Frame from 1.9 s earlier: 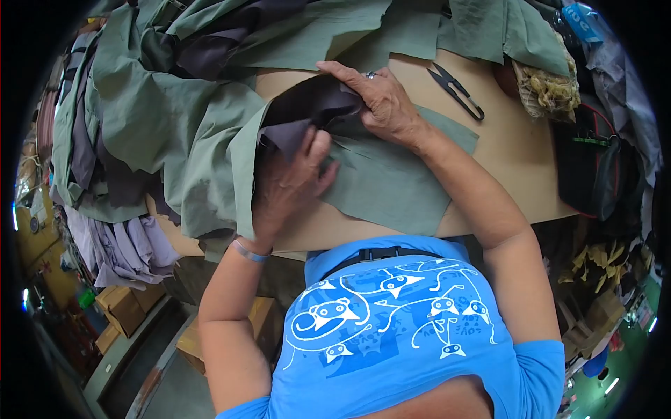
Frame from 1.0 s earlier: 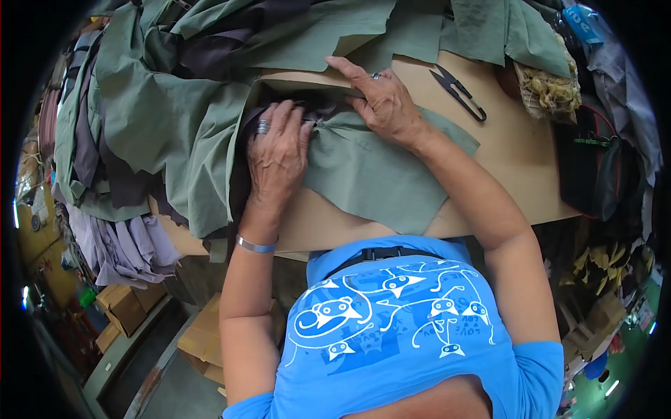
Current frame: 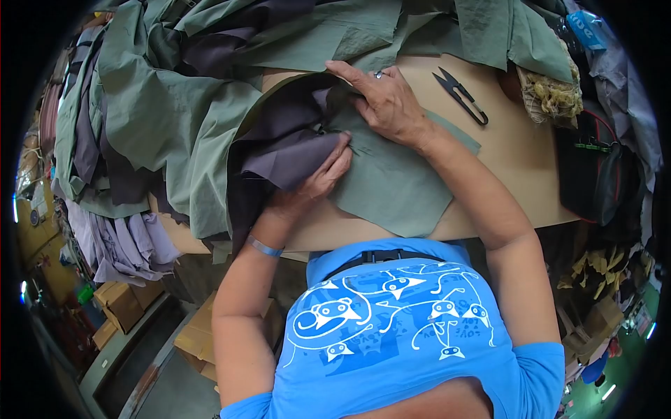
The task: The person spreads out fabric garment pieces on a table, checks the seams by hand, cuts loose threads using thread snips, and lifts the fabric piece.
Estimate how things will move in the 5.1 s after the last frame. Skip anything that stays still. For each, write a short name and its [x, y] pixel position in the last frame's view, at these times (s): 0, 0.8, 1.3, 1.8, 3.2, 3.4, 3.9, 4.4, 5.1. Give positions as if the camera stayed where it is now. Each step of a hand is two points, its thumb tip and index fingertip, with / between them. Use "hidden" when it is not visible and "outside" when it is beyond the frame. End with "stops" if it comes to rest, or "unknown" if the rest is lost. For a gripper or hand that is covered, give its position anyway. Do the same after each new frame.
green garment piece with dark lining and zipper: [285, 141] [288, 143] [288, 144] [289, 142] [282, 130] [280, 130] [276, 131] [272, 136] [272, 137]
black thread snips: [461, 96] [461, 96] [461, 96] [461, 96] [461, 96] [461, 96] [456, 93] [360, 127] [336, 129]
left hand: [333, 161]/[348, 151] [333, 170]/[354, 154] [344, 183]/[370, 170] [328, 165]/[345, 149] [315, 129]/[312, 111] [314, 127]/[310, 115] [341, 142]/[309, 112] stops
right hand: [356, 102]/[327, 63] [368, 110]/[336, 70] [372, 107]/[333, 80] [365, 102]/[333, 67] [362, 149]/[338, 133] [362, 148]/[338, 134] [463, 102]/[463, 82] [371, 138]/[362, 119] [355, 140]/[347, 127]

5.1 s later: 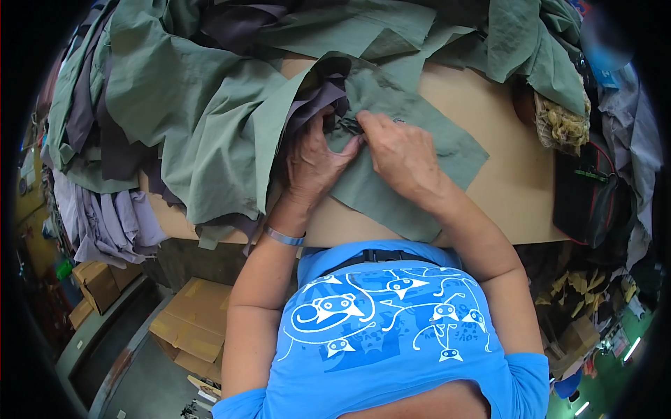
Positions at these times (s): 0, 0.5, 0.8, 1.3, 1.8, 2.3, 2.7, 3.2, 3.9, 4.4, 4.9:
black thread snips: [355, 125] [354, 125] [350, 122] [350, 125] [349, 125] [349, 124] [348, 125] [348, 126] [344, 129] [426, 109] [486, 101]
left hand: [358, 141]/[329, 105] [355, 141]/[329, 107] [353, 138]/[329, 103] [352, 138]/[331, 107] [347, 136]/[329, 106] [347, 135]/[331, 104] [347, 136]/[329, 104] [349, 138]/[331, 107] [350, 144]/[329, 115] [365, 141]/[336, 100] [335, 138]/[326, 110]
right hand: [373, 139]/[367, 125] [369, 138]/[363, 121] [362, 137]/[358, 121] [366, 137]/[358, 122] [360, 133]/[354, 118] [360, 134]/[354, 119] [358, 135]/[352, 120] [360, 137]/[354, 120] [352, 134]/[356, 125] [463, 99]/[466, 72] [428, 119]/[419, 88]

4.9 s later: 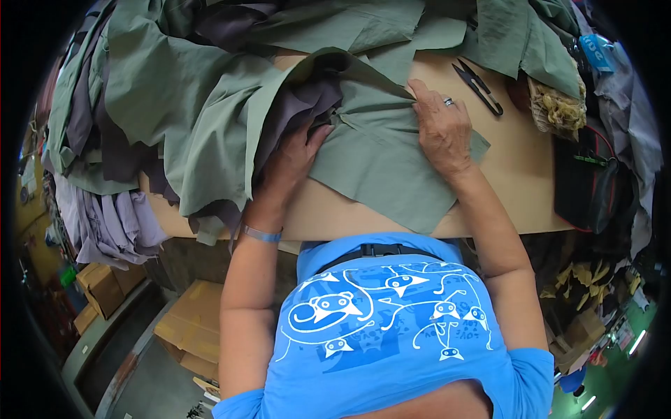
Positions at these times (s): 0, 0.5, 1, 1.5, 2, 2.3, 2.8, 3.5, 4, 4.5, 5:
green garment piece with dark lining and zipper: [288, 115] [275, 110] [320, 120] [316, 123] [270, 107] [310, 121] [310, 119] [273, 110] [273, 103] [286, 108] [285, 106]
left hand: [329, 130]/[319, 103] [316, 114]/[313, 81] [314, 97]/[316, 84] [328, 77]/[316, 70] [339, 122]/[353, 103] [300, 90]/[303, 80] [296, 88]/[299, 73] [332, 112]/[337, 106] [326, 127]/[333, 117] [326, 140]/[350, 114] [324, 141]/[349, 112]
right hand: [421, 108]/[410, 77] [373, 157]/[355, 133] [368, 150]/[358, 135] [367, 151]/[359, 138] [368, 152]/[361, 138] [369, 149]/[361, 136] [365, 117]/[353, 109] [352, 87]/[350, 71] [364, 79]/[367, 52] [368, 74]/[358, 40] [372, 69]/[355, 36]

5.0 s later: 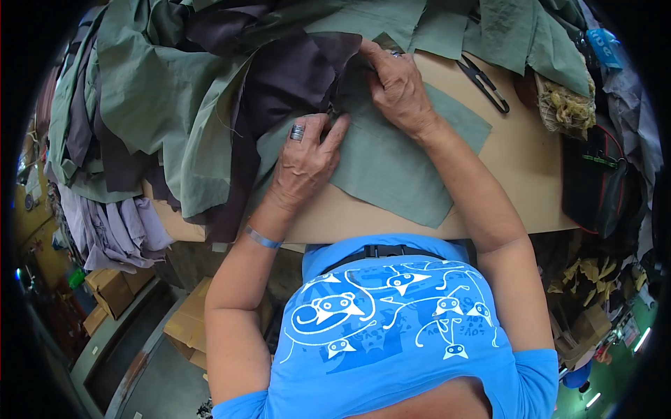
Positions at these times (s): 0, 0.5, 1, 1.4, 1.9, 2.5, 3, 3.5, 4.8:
green garment piece with dark lining and zipper: [283, 110] [280, 111] [277, 112] [317, 126] [312, 125] [310, 126] [310, 125] [307, 126] [316, 123]
left hand: [325, 144]/[349, 113] [326, 143]/[342, 111] [325, 141]/[339, 119] [309, 105]/[300, 87] [304, 107]/[299, 91] [300, 97]/[301, 91] [299, 97]/[300, 89] [298, 96]/[298, 86] [303, 107]/[300, 97]
right hand: [372, 68]/[352, 34] [371, 71]/[346, 37] [363, 128]/[351, 116] [363, 132]/[346, 111] [360, 136]/[345, 117] [359, 143]/[350, 127] [357, 141]/[347, 126] [356, 135]/[348, 125] [342, 135]/[341, 124]

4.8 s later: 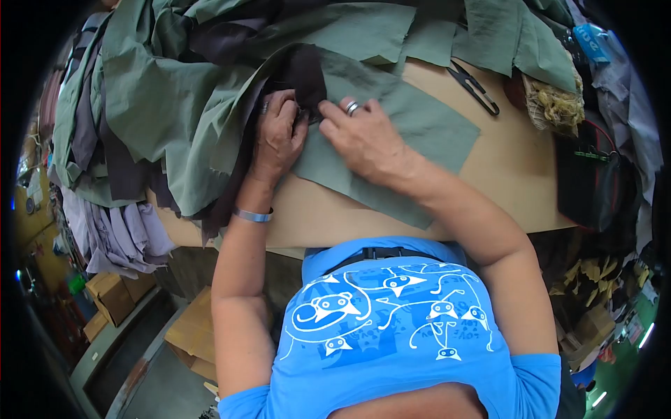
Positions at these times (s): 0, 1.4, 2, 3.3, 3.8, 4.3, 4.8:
green garment piece with dark lining and zipper: [312, 131] [269, 110] [256, 95] [284, 144] [276, 165] [299, 170] [304, 186]
left hand: [299, 116]/[297, 106] [323, 138]/[321, 115] [277, 122]/[302, 112] [226, 139]/[201, 119] [222, 206]/[238, 180] [240, 138]/[228, 118] [186, 175]/[163, 166]
right hand: [337, 142]/[335, 131] [422, 131]/[400, 83] [345, 87]/[346, 89] [362, 171]/[318, 96] [374, 204]/[362, 197] [352, 107]/[344, 92] [391, 122]/[379, 113]

